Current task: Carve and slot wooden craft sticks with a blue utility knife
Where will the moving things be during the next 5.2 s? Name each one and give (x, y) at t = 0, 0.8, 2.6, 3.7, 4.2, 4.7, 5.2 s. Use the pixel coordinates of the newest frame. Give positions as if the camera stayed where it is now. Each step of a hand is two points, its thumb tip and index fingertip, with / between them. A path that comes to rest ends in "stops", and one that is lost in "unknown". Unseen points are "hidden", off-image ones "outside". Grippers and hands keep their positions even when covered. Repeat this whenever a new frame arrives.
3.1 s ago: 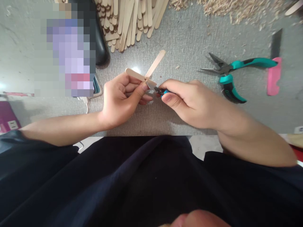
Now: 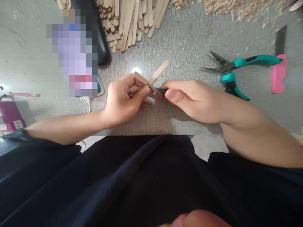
blue utility knife: (168, 93) (190, 85) (206, 79) (180, 86) stops
wide slotted wooden craft stick: (150, 83) (157, 84) (161, 86) (151, 81) (151, 80) (150, 80) (151, 89)
narrow slotted wooden craft stick: (146, 83) (151, 86) (161, 70) stops
left hand: (156, 88)/(147, 90) (161, 94)/(152, 91) (155, 88)/(155, 93) (161, 86)/(149, 92) (161, 85)/(149, 92) (160, 87)/(149, 92) (159, 97)/(148, 99)
right hand: (160, 92)/(173, 103) (159, 93)/(170, 94) (172, 82)/(178, 88) (160, 99)/(160, 80) (159, 100)/(161, 81) (160, 99)/(161, 80) (162, 106)/(164, 83)

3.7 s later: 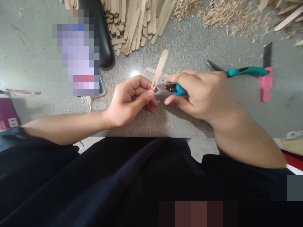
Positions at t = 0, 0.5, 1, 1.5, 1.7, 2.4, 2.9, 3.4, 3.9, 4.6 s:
wide slotted wooden craft stick: (154, 84) (154, 84) (154, 84) (154, 91) (153, 86) stops
left hand: (165, 90)/(151, 95) (165, 89)/(151, 94) (164, 91)/(151, 94) (162, 99)/(151, 101) (158, 89)/(148, 96) (160, 91)/(149, 97) (161, 91)/(148, 97) (161, 91)/(148, 96) (162, 92)/(149, 95) (164, 97)/(147, 98)
right hand: (162, 102)/(161, 84) (161, 103)/(161, 85) (161, 102)/(162, 84) (164, 109)/(164, 87) (170, 110)/(167, 87) (165, 110)/(164, 88) (165, 108)/(163, 88) (164, 110)/(163, 88) (164, 108)/(162, 88) (160, 106)/(162, 90)

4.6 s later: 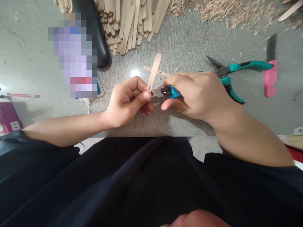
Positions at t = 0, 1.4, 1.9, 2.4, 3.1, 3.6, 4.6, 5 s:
blue utility knife: (175, 93) (175, 102) (173, 106) (172, 107) (174, 98) (177, 94) (177, 98) (174, 103)
wide slotted wooden craft stick: (150, 87) (152, 99) (151, 105) (149, 107) (152, 95) (152, 94) (151, 96) (151, 102)
left hand: (160, 96)/(144, 97) (163, 116)/(146, 109) (163, 123)/(145, 112) (164, 130)/(143, 114) (166, 106)/(145, 105) (165, 103)/(146, 104) (164, 102)/(150, 108) (166, 113)/(151, 115)
right hand: (157, 105)/(161, 89) (160, 115)/(162, 101) (158, 118)/(163, 106) (153, 116)/(166, 107) (158, 106)/(167, 100) (159, 103)/(167, 94) (160, 107)/(168, 101) (160, 111)/(167, 105)

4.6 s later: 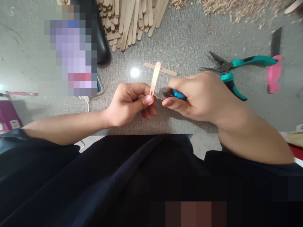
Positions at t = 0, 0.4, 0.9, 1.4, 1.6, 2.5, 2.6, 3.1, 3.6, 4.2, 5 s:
blue utility knife: (178, 95) (175, 100) (173, 103) (171, 103) (172, 99) (177, 96) stops
wide slotted wooden craft stick: (151, 93) (151, 99) (151, 102) (150, 101) (150, 97) (151, 92) stops
left hand: (166, 99)/(151, 105) (168, 110)/(152, 112) (166, 116)/(148, 117) (159, 109)/(147, 117) (166, 107)/(148, 112) (165, 98)/(150, 104) stops
right hand: (162, 103)/(169, 98) (161, 108)/(168, 102) (156, 114)/(164, 103) (151, 111)/(162, 103) (153, 106)/(163, 100) (161, 107)/(169, 96) (160, 107)/(168, 96) (160, 107)/(167, 95) (159, 101)/(165, 94) (162, 104)/(164, 91) (161, 106)/(165, 92)

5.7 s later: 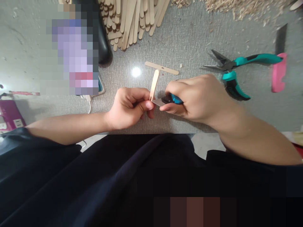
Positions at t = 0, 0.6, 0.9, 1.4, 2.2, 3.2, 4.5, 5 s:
blue utility knife: (176, 99) (173, 100) (172, 100) (171, 100) (181, 93) (180, 91) (175, 100) (174, 100)
wide slotted wooden craft stick: (151, 98) (149, 98) (149, 98) (149, 97) (151, 88) (151, 89) (151, 98) (152, 98)
left hand: (167, 105)/(152, 112) (151, 103)/(148, 115) (151, 103)/(148, 115) (150, 103)/(145, 115) (157, 91)/(150, 103) (158, 92)/(151, 104) (149, 104)/(147, 115) (152, 106)/(146, 114)
right hand: (155, 110)/(164, 98) (152, 107)/(163, 100) (152, 108)/(163, 100) (148, 108)/(163, 100) (158, 100)/(169, 93) (164, 99)/(169, 91) (150, 106)/(165, 100) (152, 105)/(165, 101)

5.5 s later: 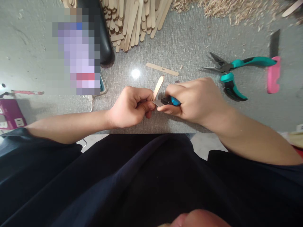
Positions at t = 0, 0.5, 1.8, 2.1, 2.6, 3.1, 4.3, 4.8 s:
blue utility knife: (175, 101) (175, 101) (181, 92) (181, 92) (176, 100) (179, 90) (182, 87) (181, 88)
wide slotted wooden craft stick: (153, 98) (153, 97) (156, 89) (156, 89) (155, 97) (155, 88) (154, 84) (154, 85)
left hand: (155, 107)/(147, 114) (157, 106)/(149, 113) (161, 96)/(151, 106) (163, 97)/(150, 106) (170, 114)/(149, 113) (165, 98)/(149, 105) (169, 91)/(151, 101) (166, 92)/(152, 102)
right hand: (151, 107)/(166, 101) (158, 105)/(167, 101) (162, 107)/(174, 93) (162, 105)/(172, 93) (155, 109)/(166, 102) (159, 100)/(164, 86) (167, 96)/(167, 84) (166, 100)/(166, 84)

